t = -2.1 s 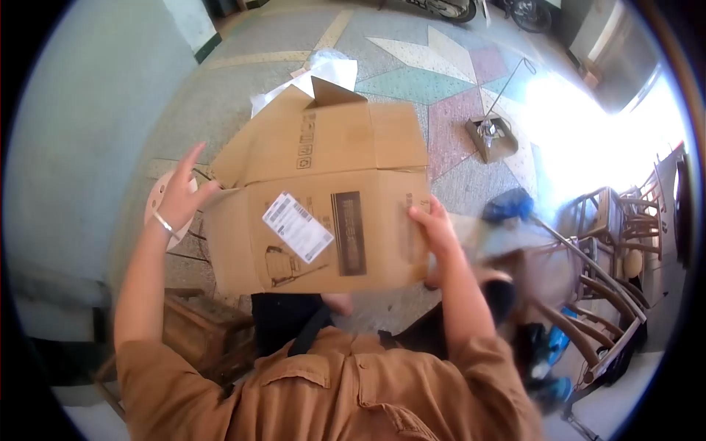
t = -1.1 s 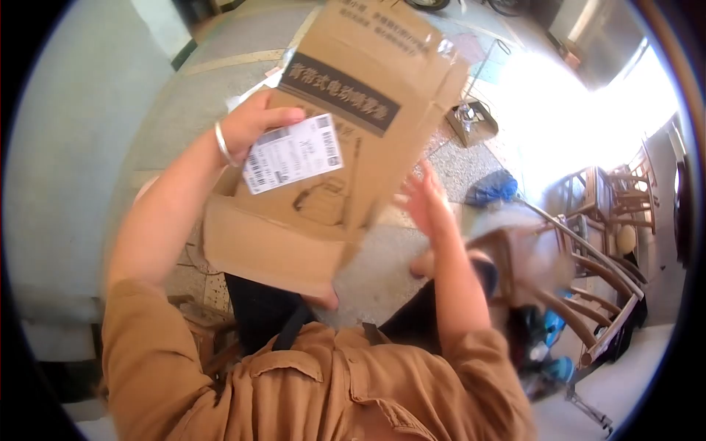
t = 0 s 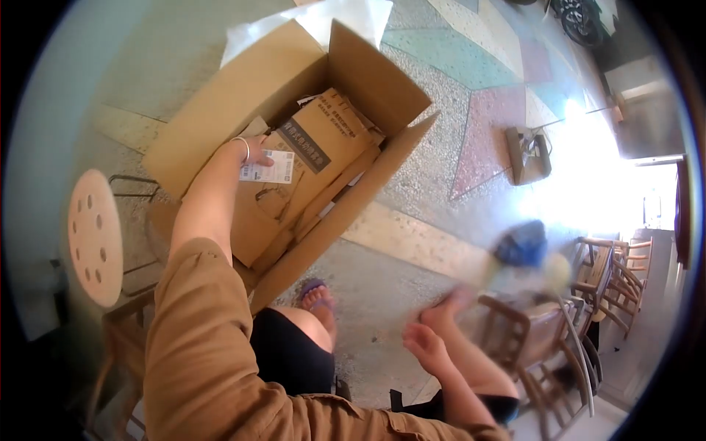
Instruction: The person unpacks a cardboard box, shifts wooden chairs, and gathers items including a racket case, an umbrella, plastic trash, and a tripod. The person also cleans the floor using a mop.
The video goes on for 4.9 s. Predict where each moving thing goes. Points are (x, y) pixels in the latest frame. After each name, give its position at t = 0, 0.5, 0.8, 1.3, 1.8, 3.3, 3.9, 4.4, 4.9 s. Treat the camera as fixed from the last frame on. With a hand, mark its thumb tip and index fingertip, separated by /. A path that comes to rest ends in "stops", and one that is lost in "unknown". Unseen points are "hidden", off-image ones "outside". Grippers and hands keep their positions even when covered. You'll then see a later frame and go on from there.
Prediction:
flattened cardboard box with shipping label: (300, 171) (307, 161) (283, 149) hidden hidden hidden hidden hidden hidden
mop with blue head and metal handle: (552, 289) (552, 289) (552, 289) (552, 289) (552, 289) outside outside (412, 431) (392, 413)
left hand: (272, 166)/(267, 142) (313, 200)/(313, 172) (298, 179)/(296, 165) (354, 367)/(376, 338) (439, 363)/(451, 338) unknown
right hand: (409, 344)/(410, 327) (404, 345)/(406, 330) (408, 351)/(410, 334) (446, 379)/(445, 369) (450, 366)/(448, 352) unknown

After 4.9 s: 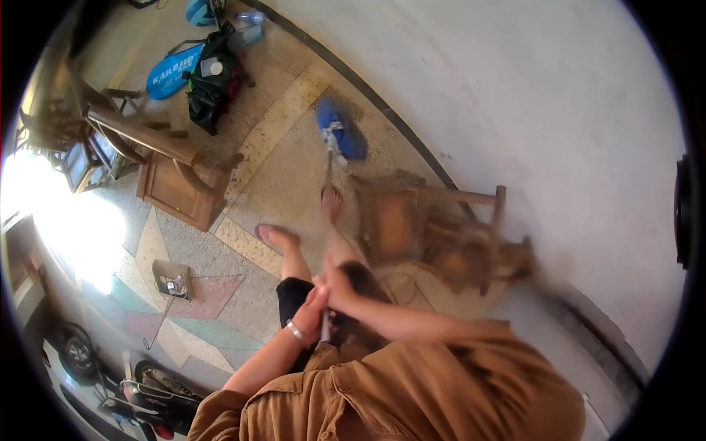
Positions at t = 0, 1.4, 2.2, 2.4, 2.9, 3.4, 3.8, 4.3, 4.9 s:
mop with blue head and metal handle: (329, 204) (263, 258) (343, 262) (370, 241) (344, 260) (301, 291) (326, 278) (342, 257) (254, 327)
wooden chair with slatted back: (414, 220) (359, 120) (356, 103) stops
small wooden chair: (474, 259) (474, 259) (474, 259) (474, 259) (474, 259) (474, 259) (486, 276) (470, 267) (452, 209)
left hand: (323, 286)/(333, 286) (254, 371)/(258, 367) (287, 359)/(293, 359) (355, 332)/(358, 330) (366, 377)/(373, 383) (351, 402)/(350, 396) (357, 385)/(362, 391) (348, 351)/(351, 358) (299, 407)/(307, 412)
right hand: (316, 280)/(327, 256) (370, 52)/(366, 44) (309, 316)/(320, 306) (367, 282)/(375, 274) (363, 323)/(362, 318) (328, 347)/(325, 345) (489, 249)/(489, 247) (498, 260)/(499, 259) (482, 201)/(475, 191)

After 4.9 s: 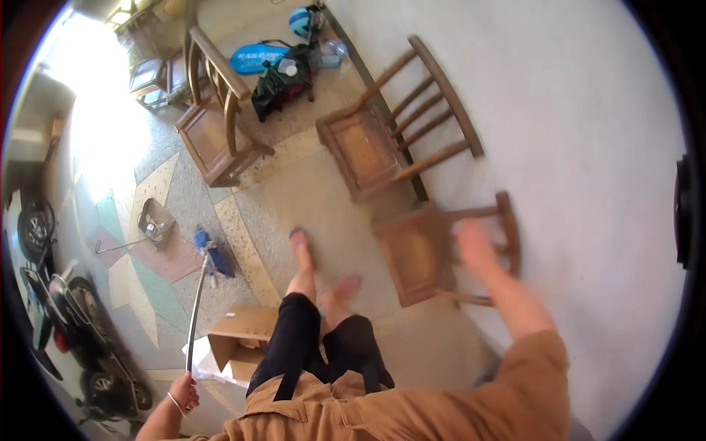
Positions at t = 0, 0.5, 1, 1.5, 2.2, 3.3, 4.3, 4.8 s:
mop with blue head and metal handle: (199, 298) (189, 271) (275, 228) (329, 124) (303, 139) (387, 82) (384, 97) (402, 115)
small wooden chair: (436, 256) (430, 233) (430, 233) hidden hidden hidden hidden hidden
light brown wooden chair: (215, 127) (215, 127) (215, 127) (215, 127) (172, 180) (188, 207) stops
loosely folded black umbrella: (282, 83) (282, 83) (282, 83) (282, 83) (250, 90) (242, 103) stops
blue racket case: (260, 57) (260, 57) (260, 57) (260, 57) (260, 57) (260, 57) (260, 57) (277, 57)
left hand: (188, 373)/(192, 384) (153, 327)/(150, 333) (134, 275)/(146, 283) (171, 77)/(176, 84) (123, 127)/(125, 133) (141, 145)/(134, 142) (226, 88)/(228, 91) (252, 129)/(252, 135)
right hand: (465, 238)/(461, 227) (244, 244)/(238, 233) (224, 176)/(225, 187) (260, 47)/(259, 48) (255, 70)/(255, 71) (349, 18)/(342, 22) (324, 32)/(321, 32) (317, 60)/(319, 48)

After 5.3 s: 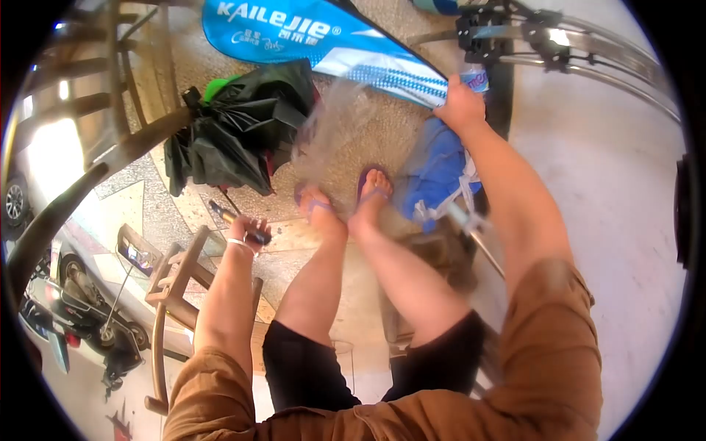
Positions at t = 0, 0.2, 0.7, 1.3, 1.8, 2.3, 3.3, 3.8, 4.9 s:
mop with blue head and metal handle: (474, 237) (474, 237) (474, 237) (474, 237) (550, 418) hidden hidden hidden hidden
blue racket case: (325, 46) (338, 57) outside hidden hidden hidden hidden hidden hidden
small gold and black hand pump: (240, 224) (228, 274) outside hidden hidden hidden hidden hidden hidden
left hand: (250, 217)/(251, 220) (239, 259)/(240, 269) outside unknown
right hand: (440, 109)/(450, 88) (446, 158)/(463, 122) outside unknown

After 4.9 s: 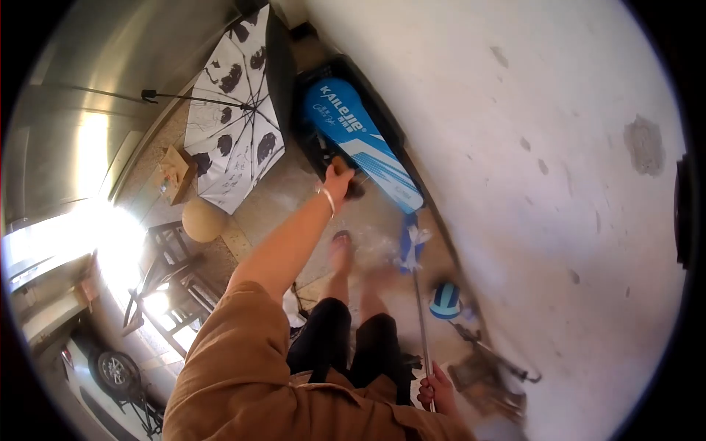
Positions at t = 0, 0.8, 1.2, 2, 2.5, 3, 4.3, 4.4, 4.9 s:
mop with blue head and metal handle: (420, 309) (422, 213) (405, 191) (277, 142) stops
small gold and black hand pump: (336, 163) (346, 108) stops
black umbrella with white printed lining: (245, 108) (245, 108) (251, 111) (259, 100) (270, 103) (264, 102) (229, 174) (229, 173) (259, 148)
left hand: (352, 168)/(335, 164) (163, 140)/(162, 124) (147, 90)/(151, 82) (160, 203)/(161, 204) (166, 199)/(167, 195) (168, 199)/(171, 196) (152, 222)/(160, 216) (130, 216)/(137, 214) (177, 152)/(187, 153)
right hand: (430, 377)/(433, 363) (516, 227)/(488, 217) (488, 202)/(471, 202) (221, 159)/(224, 161) (238, 101)/(233, 105) (234, 98)/(228, 103) (187, 172)/(189, 177) (202, 182)/(206, 186) (184, 199)/(191, 205)

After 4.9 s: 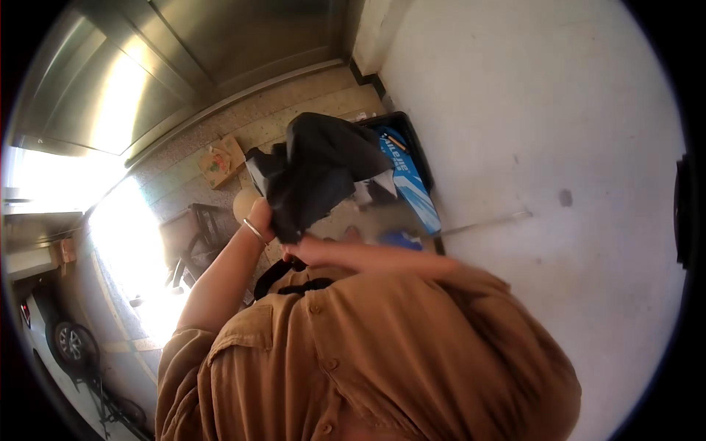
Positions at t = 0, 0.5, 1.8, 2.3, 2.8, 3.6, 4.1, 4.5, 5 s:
mop with blue head and metal handle: (463, 229) (463, 229) (470, 218) (434, 248) (339, 95) (331, 85) (309, 71) (320, 67) (350, 78)
black umbrella with white printed lining: (314, 171) (264, 189) (231, 217) (249, 225) (228, 171) (206, 174) (235, 197) (241, 203) (250, 194)
left hand: (281, 189)/(292, 191) (252, 197)/(262, 184) (216, 244)/(213, 241) (238, 250)/(238, 250) (214, 188)/(210, 192) (191, 194)/(191, 197) (215, 220)/(216, 221) (221, 221)/(226, 225) (225, 213)/(232, 219)
right hand: (284, 249)/(287, 255) (315, 176)/(319, 171) (489, 219)/(486, 208) (470, 280)/(468, 282) (408, 217)/(401, 220) (350, 155)/(349, 160) (323, 120)/(329, 117) (333, 112)/(336, 108) (364, 126)/(368, 123)

